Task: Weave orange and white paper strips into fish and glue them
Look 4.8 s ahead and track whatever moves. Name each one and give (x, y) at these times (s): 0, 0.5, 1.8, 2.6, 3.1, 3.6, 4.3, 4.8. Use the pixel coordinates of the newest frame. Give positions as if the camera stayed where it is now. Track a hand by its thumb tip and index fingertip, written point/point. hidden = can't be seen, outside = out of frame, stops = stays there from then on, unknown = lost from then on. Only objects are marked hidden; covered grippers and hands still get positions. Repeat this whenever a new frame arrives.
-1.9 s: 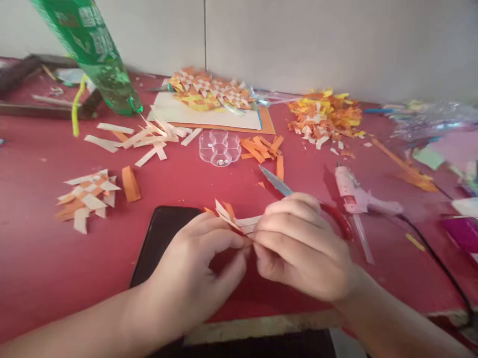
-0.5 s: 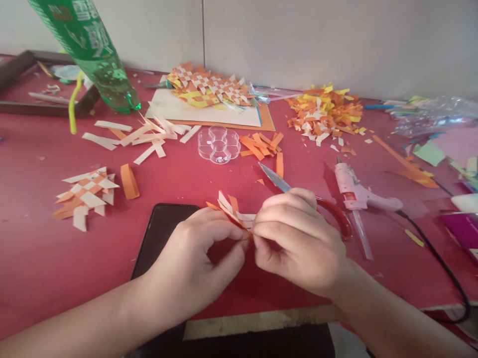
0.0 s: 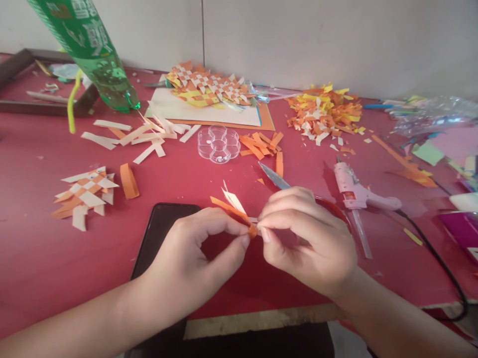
left hand: (243, 238)/(249, 244) (240, 235)/(246, 240) (237, 245)/(242, 249) (239, 243)/(242, 250) (241, 233)/(241, 248) (239, 235)/(243, 246) (240, 241)/(239, 263) (241, 238)/(244, 252)
right hand: (263, 224)/(264, 237) (257, 229)/(253, 231) (261, 224)/(260, 233) (255, 229)/(255, 242) (263, 222)/(264, 228) (258, 229)/(254, 233) (257, 242)/(256, 249) (257, 239)/(253, 244)

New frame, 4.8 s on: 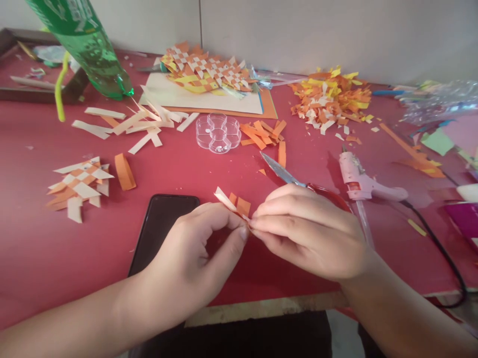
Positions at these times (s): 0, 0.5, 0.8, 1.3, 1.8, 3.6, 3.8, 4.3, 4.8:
orange and white paper strip weave: (243, 214) (249, 219) (248, 216) (246, 218) (252, 222) (250, 213) (249, 213) (244, 210) (243, 210)
left hand: (242, 229)/(244, 243) (243, 236)/(241, 253) (242, 228)/(245, 242) (242, 233)/(240, 253) (244, 241)/(247, 256) (240, 222)/(246, 232) (244, 221)/(245, 230) (249, 221)/(259, 232) (240, 213)/(243, 227)
right hand: (259, 230)/(254, 235) (261, 225)/(262, 235) (265, 218)/(261, 222) (259, 233)/(259, 239) (261, 223)/(263, 234) (334, 157)/(342, 188) (339, 141)/(344, 126) (266, 216)/(258, 226) (337, 138)/(353, 167)

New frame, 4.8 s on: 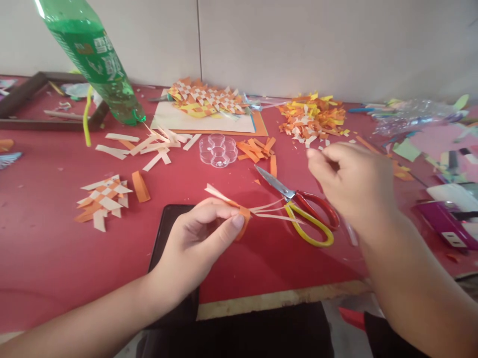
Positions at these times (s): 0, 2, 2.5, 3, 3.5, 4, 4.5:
orange and white paper strip weave: (243, 213) (238, 202) (234, 200) stops
pink hot glue gun: hidden hidden (301, 245) (294, 240) (295, 240) (292, 240) (289, 240)
left hand: (240, 215)/(243, 226) (230, 198)/(220, 206) (228, 201)/(230, 197) (227, 206)/(234, 199) (224, 204)/(231, 198) stops

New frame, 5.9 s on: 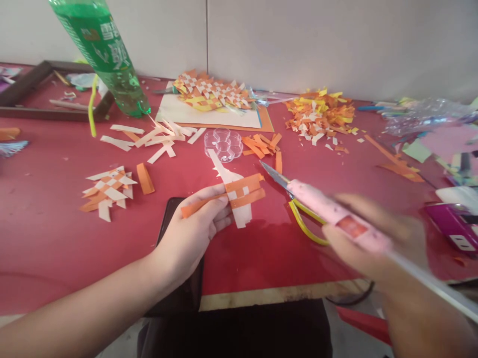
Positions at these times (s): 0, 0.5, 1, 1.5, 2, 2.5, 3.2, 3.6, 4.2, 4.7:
orange and white paper strip weave: (238, 194) (253, 207) (257, 215) (251, 212) (249, 216) (247, 216) (250, 221) (253, 213) (253, 218) (256, 221)
pink hot glue gun: (340, 217) (343, 185) stops
left hand: (228, 194)/(237, 189) (240, 207)/(247, 201) (252, 216)/(271, 213) (243, 208)/(253, 197) (243, 208)/(255, 199) (240, 206)/(255, 199) (251, 224)/(248, 195) (249, 205)/(241, 197) (250, 209)/(245, 193) (255, 213)/(254, 215)
right hand: (328, 217)/(325, 205) (355, 173)/(342, 167) (268, 191)/(264, 193) (259, 214)/(253, 216) (258, 217)/(250, 222) (260, 219)/(250, 223) (256, 211)/(257, 211) (262, 207)/(263, 208) (259, 209)/(263, 216) (261, 207)/(261, 210)

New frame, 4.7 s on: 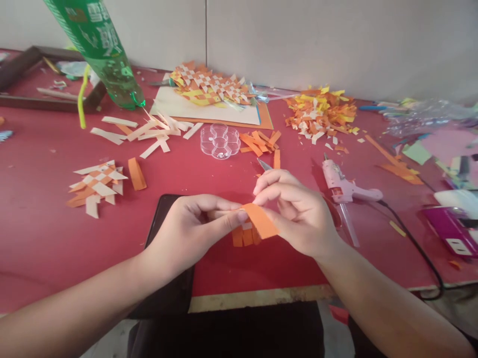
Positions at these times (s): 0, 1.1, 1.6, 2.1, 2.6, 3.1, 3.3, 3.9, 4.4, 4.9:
orange and white paper strip weave: (250, 221) (235, 185) (238, 187) (241, 185) (238, 182) (237, 196) (252, 220) (257, 231) stops
pink hot glue gun: (342, 187) (327, 201) (305, 206) (311, 207) (301, 204) (269, 219) (251, 201) stops
left hand: (249, 213)/(249, 215) (223, 180)/(231, 184) (227, 188)/(233, 181) (230, 191)/(236, 183) (220, 184)/(224, 172) (222, 183)/(230, 188) (246, 207)/(255, 214) (253, 212)/(266, 210) (249, 211)/(258, 210) (252, 211)/(249, 219)
right hand: (255, 206)/(255, 210) (294, 203)/(288, 194) (293, 204)/(284, 204) (299, 203)/(290, 207) (295, 201)/(293, 206) (286, 210)/(264, 194) (299, 194)/(287, 182) (271, 237)/(258, 236) (267, 239)/(253, 236) (289, 245)/(270, 208)

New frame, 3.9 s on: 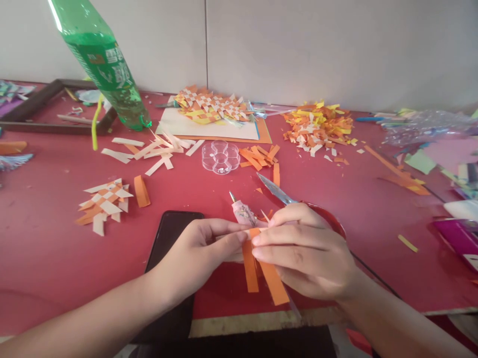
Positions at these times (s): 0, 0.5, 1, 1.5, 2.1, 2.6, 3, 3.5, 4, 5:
orange and white paper strip weave: (256, 251) (254, 250) (254, 249) (254, 249) (248, 240) (249, 231) (255, 240) (256, 246) (253, 246) (252, 245)
left hand: (252, 231)/(265, 228) (248, 229)/(257, 227) (250, 230)/(248, 238) (258, 247)/(258, 239) (240, 226)/(240, 216) (241, 229)/(236, 210) (241, 238)/(250, 226) (256, 245)/(253, 229) (256, 247)/(253, 236) (254, 253)/(254, 242)
right hand: (270, 257)/(257, 256) (267, 258)/(253, 255) (287, 267)/(267, 228) (265, 242)/(272, 256) (270, 259)/(271, 239) (269, 235)/(271, 241) (271, 253)/(278, 260) (273, 240)/(261, 234) (265, 244)/(269, 217) (263, 244)/(265, 249)

